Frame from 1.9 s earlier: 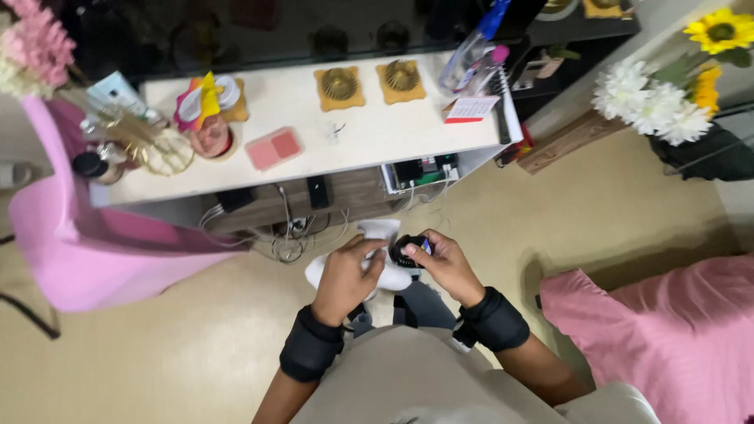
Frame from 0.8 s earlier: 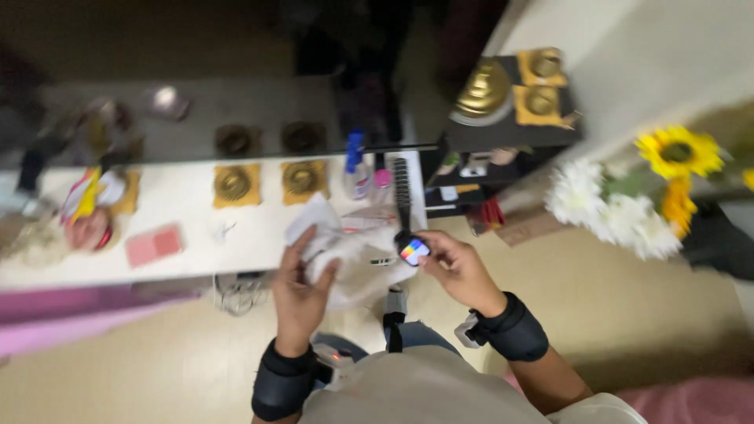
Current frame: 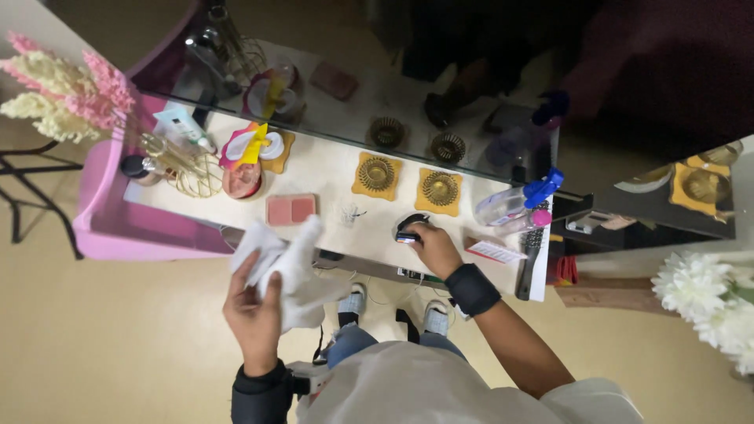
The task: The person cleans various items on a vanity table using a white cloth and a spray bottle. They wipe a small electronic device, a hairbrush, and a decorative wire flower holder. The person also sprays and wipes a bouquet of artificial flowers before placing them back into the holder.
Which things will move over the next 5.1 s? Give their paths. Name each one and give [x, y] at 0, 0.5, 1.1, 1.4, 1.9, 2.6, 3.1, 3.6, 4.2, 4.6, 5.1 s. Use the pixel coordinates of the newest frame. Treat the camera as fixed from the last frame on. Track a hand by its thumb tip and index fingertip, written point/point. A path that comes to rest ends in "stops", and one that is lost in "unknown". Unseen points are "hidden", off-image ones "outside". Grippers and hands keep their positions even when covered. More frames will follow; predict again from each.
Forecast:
black smartwatch: [411, 228] [410, 228] [410, 228] [410, 228] [410, 228] [408, 238] [398, 249] [374, 225] [397, 251] [395, 255] [375, 238]
white cloth: [300, 283] [369, 282] [353, 232] [352, 253] [375, 291] [415, 298] [383, 304] [385, 304] [386, 299] [383, 303] [381, 312]
small white folded wipe: [256, 250] [365, 221] [309, 225] [277, 214] [294, 218] [325, 233] [379, 229] [383, 242] [374, 230] [368, 234] [382, 253]
left hand: [273, 277]/[252, 256] [365, 275]/[373, 235] [305, 245]/[308, 218] [267, 230]/[266, 204] [282, 222]/[283, 193] [317, 243]/[326, 231] [360, 275]/[390, 236] [354, 285]/[388, 260] [354, 276]/[384, 254] [349, 277]/[380, 253] [351, 288]/[386, 271]
right hand: [410, 244]/[407, 229] [378, 308]/[384, 253] [327, 264]/[351, 219] [372, 250]/[383, 219] [391, 299]/[389, 267] [414, 252]/[417, 243] [392, 261]/[392, 258] [394, 262]/[392, 237] [390, 260]/[392, 248] [390, 264]/[391, 256] [389, 273]/[391, 245]

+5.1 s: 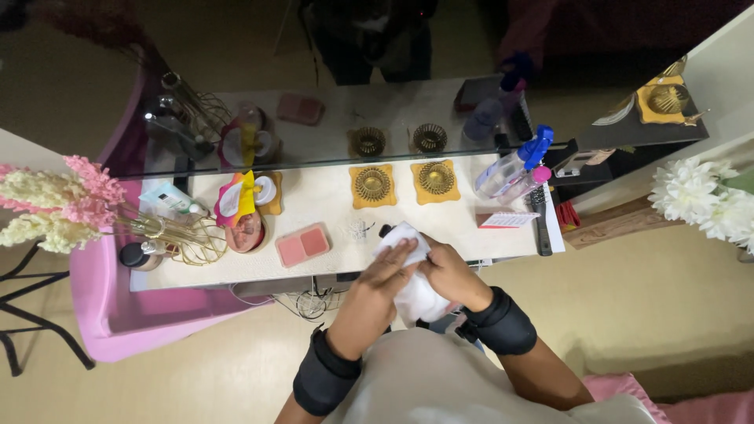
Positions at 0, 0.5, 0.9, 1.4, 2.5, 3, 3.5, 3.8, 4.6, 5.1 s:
black smartwatch: [388, 232] [397, 236] [421, 228] [563, 217] [699, 155] [621, 114] [582, 126] [601, 119] stops
white cloth: [418, 299] [408, 289] [422, 284] [537, 274] [684, 211] [629, 160] [607, 166] [636, 163] [641, 198] [600, 232]
small white folded wipe: [404, 243] [365, 226] [377, 224] [454, 214] [571, 129] [580, 126] [577, 124] [585, 128] [593, 129] [593, 129]
left hand: [385, 286]/[414, 258] [355, 257]/[358, 215] [362, 241]/[366, 214] [429, 232]/[434, 207] [550, 142]/[551, 125] [571, 150]/[556, 121] [563, 154]/[548, 125] [565, 151]/[552, 125] [591, 155]/[561, 134] [520, 212]/[517, 200]
right hand: [413, 260]/[405, 233] [409, 255]/[409, 254] [429, 248]/[432, 252] [568, 240]/[560, 243] [701, 171]/[696, 172] [622, 125]/[622, 117] [587, 135]/[583, 118] [620, 131]/[617, 114] [651, 206]/[638, 188] [609, 226]/[593, 211]

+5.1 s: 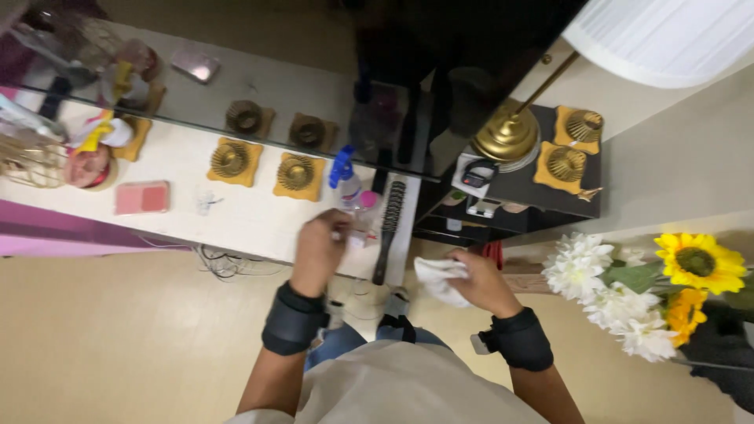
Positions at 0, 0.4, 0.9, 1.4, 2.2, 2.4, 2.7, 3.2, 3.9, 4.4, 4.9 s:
white cloth: [441, 280] [374, 289] [319, 297] [297, 274] [393, 353] [462, 389] [478, 382] [483, 344] [618, 257] [629, 199] [565, 164]
small red and white desk calendar: [357, 236] [340, 238] [309, 241] [251, 283] [393, 292] [436, 325] [474, 330] [485, 294] [578, 213] [589, 146] hidden
left hand: [350, 235]/[354, 222] [321, 237]/[318, 231] [289, 245]/[297, 234] [256, 270]/[265, 262] [372, 300]/[374, 294] [428, 322]/[427, 313] [465, 336]/[466, 328] [455, 308]/[464, 300] [553, 210]/[549, 185] [544, 185]/[532, 171] [505, 221]/[495, 207]
right hand: [450, 277]/[444, 258] [359, 270]/[366, 248] [320, 278]/[331, 246] [276, 288]/[293, 256] [405, 338]/[416, 319] [452, 363]/[467, 342] [488, 365]/[495, 352] [502, 321]/[507, 302] [611, 220]/[612, 211] [632, 145]/[626, 140] [535, 67]/[545, 37]

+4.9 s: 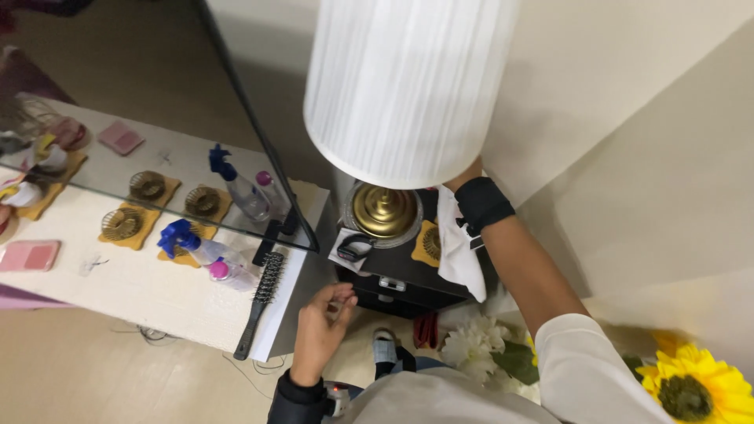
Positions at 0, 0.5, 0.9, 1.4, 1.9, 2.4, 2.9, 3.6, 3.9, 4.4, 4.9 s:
white cloth: [457, 247] [456, 248] [461, 248] [473, 278] outside outside [311, 412] [319, 382] [309, 393] [170, 370] [148, 401]
black hairbrush: [259, 303] [259, 303] [259, 303] [258, 290] [302, 277] [276, 303] [295, 366] [271, 386] [260, 380] [157, 310] [126, 322]
clear spray bottle with blue trigger: [200, 249] [200, 249] [200, 249] [200, 249] [200, 249] [200, 249] [200, 249] [200, 249] [200, 249] [200, 249] [228, 236]
left hand: [353, 299]/[348, 283] [340, 304]/[337, 289] [347, 309]/[342, 295] [273, 330]/[271, 316] [294, 313]/[284, 305] [250, 347]/[247, 336] [245, 405]/[243, 388] [219, 418]/[222, 391] [214, 412]/[223, 398] [179, 385]/[161, 340] [152, 380]/[140, 353]
right hand: [425, 154]/[436, 129] [457, 142]/[463, 116] [453, 156]/[453, 131] [512, 236]/[517, 234] outside outside outside/[344, 411] [342, 409]/[360, 363] [322, 383]/[338, 353] [213, 369]/[215, 337] [232, 235]/[247, 202]

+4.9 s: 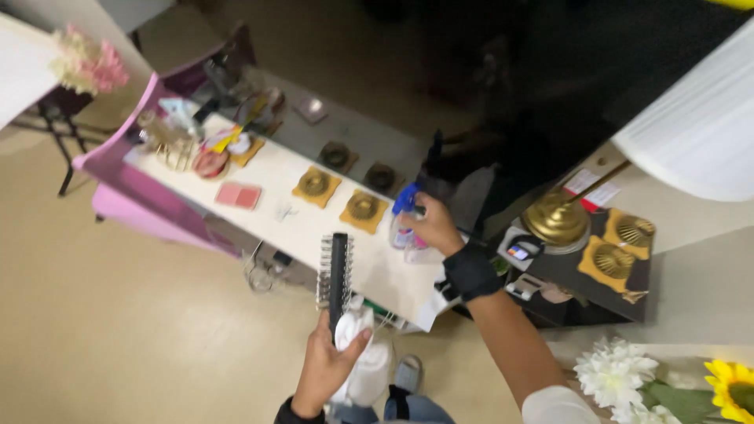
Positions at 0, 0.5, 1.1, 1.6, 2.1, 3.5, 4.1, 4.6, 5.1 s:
white cloth: [363, 353] [287, 339] [207, 338] [278, 313] [278, 378] [234, 362] [221, 300] [215, 272] [280, 316]
black hairbrush: [337, 280] [268, 257] [220, 269] [277, 263] [308, 324] [267, 331] [239, 270] [230, 230] [261, 254]
clear spray bottle with blue trigger: [405, 219] [405, 197] [248, 308] [279, 321] [299, 380] [321, 372] [363, 244] stops
left hand: [368, 335]/[352, 310] [293, 310]/[284, 283] [220, 320]/[230, 305] [287, 301]/[290, 283] [283, 356]/[297, 344] [243, 353]/[255, 337] [224, 299]/[224, 287] [221, 269]/[231, 255] [252, 281]/[251, 292]
right hand: [402, 219]/[415, 191] [439, 184]/[462, 170] [239, 319]/[255, 295] [274, 319]/[290, 302] [287, 365]/[302, 367] [328, 343]/[346, 336] [369, 224]/[396, 221] [356, 292]/[382, 292] [288, 296]/[304, 287]

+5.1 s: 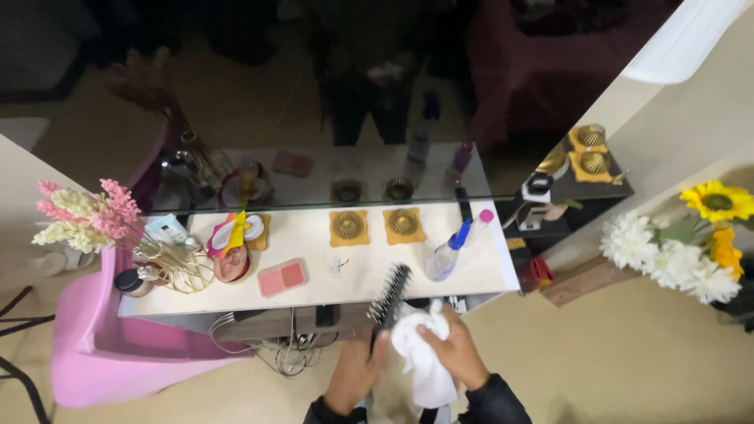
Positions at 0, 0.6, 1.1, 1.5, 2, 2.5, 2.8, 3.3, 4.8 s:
white cloth: [424, 351] [462, 379] [467, 357] [454, 374] [456, 377] [422, 367] [417, 365] [407, 362] [429, 366]
black hairbrush: [388, 304] [411, 315] [445, 358] [434, 332] [389, 320] [391, 338] [393, 341] [387, 344] [405, 344]
left hand: [387, 336]/[382, 349] [418, 342]/[413, 349] [451, 378]/[438, 389] [432, 363]/[421, 366] [382, 349]/[362, 365] [383, 371]/[366, 379] [387, 378]/[370, 384] [383, 377]/[365, 382] [396, 387]/[384, 381]
right hand: [420, 329]/[424, 313] [470, 373]/[472, 340] [474, 357]/[468, 338] [461, 366]/[448, 353] [487, 360]/[480, 345] [424, 356]/[427, 337] [421, 357]/[421, 339] [399, 368]/[411, 340] [429, 343]/[438, 329]

